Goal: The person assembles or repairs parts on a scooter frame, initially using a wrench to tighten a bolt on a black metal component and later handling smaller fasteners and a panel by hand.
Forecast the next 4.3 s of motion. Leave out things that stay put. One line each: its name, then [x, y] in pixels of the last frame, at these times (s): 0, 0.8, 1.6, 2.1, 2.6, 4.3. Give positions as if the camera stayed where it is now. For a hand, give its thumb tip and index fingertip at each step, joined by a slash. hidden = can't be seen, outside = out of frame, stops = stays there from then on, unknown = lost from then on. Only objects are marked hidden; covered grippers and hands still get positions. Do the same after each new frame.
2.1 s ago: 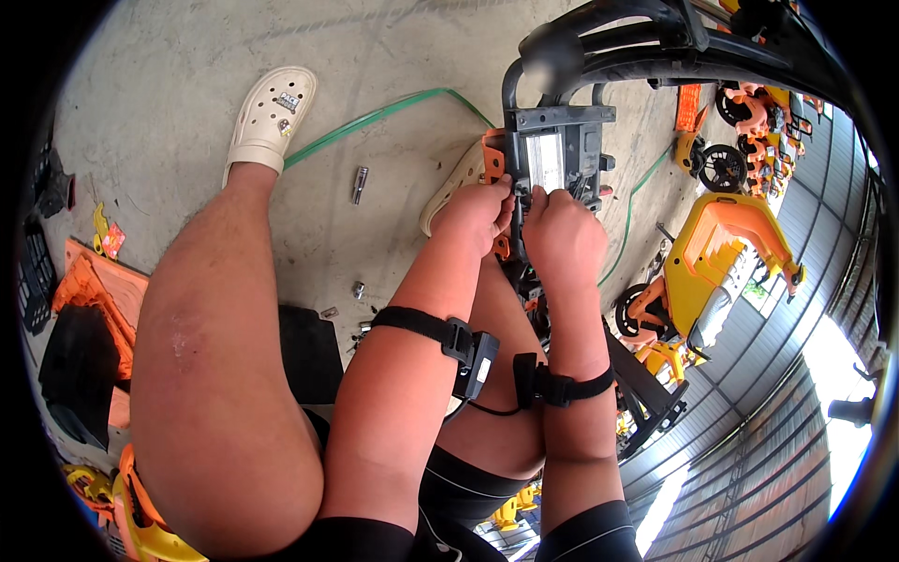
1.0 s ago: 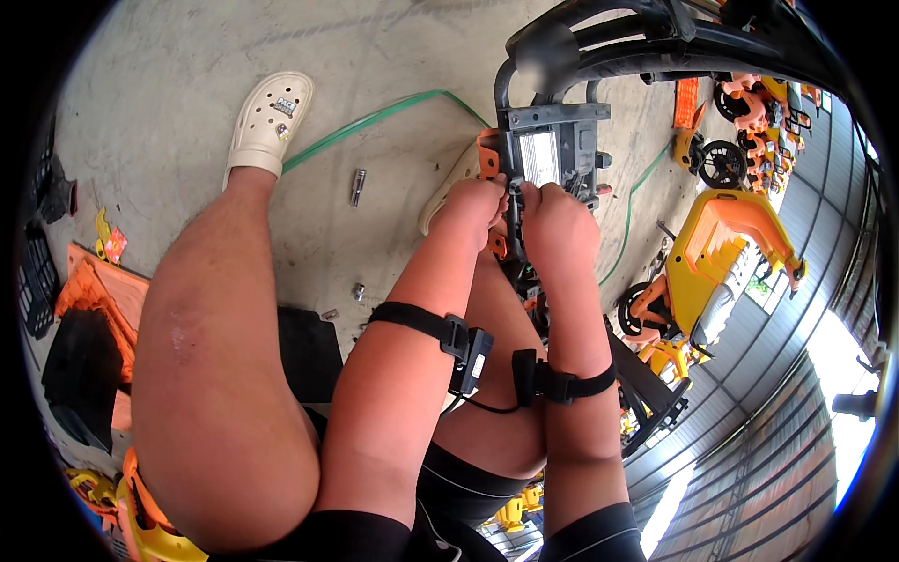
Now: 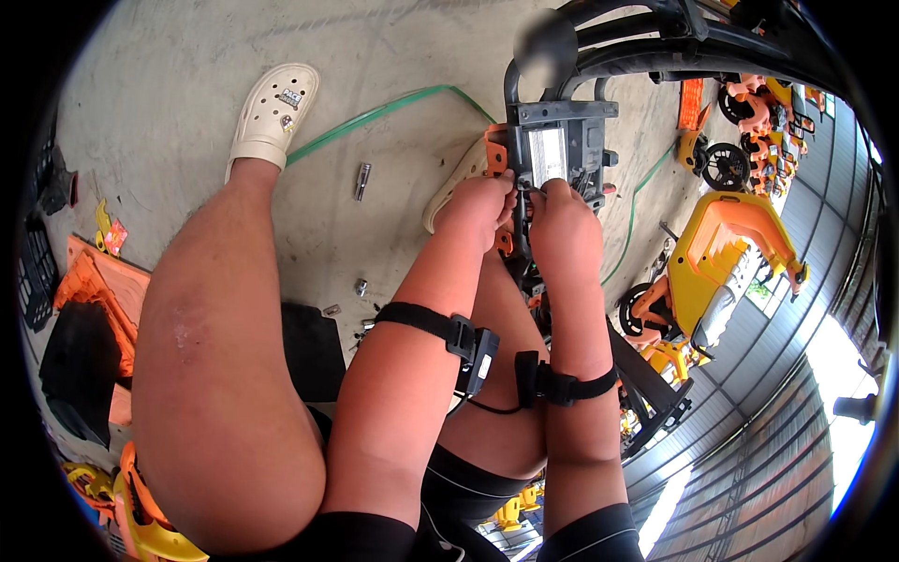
right hand: [538, 197]/[550, 203] [536, 190]/[548, 199] [539, 186]/[550, 203] [538, 185]/[553, 197] [538, 192]/[556, 202] [619, 191]/[624, 204]

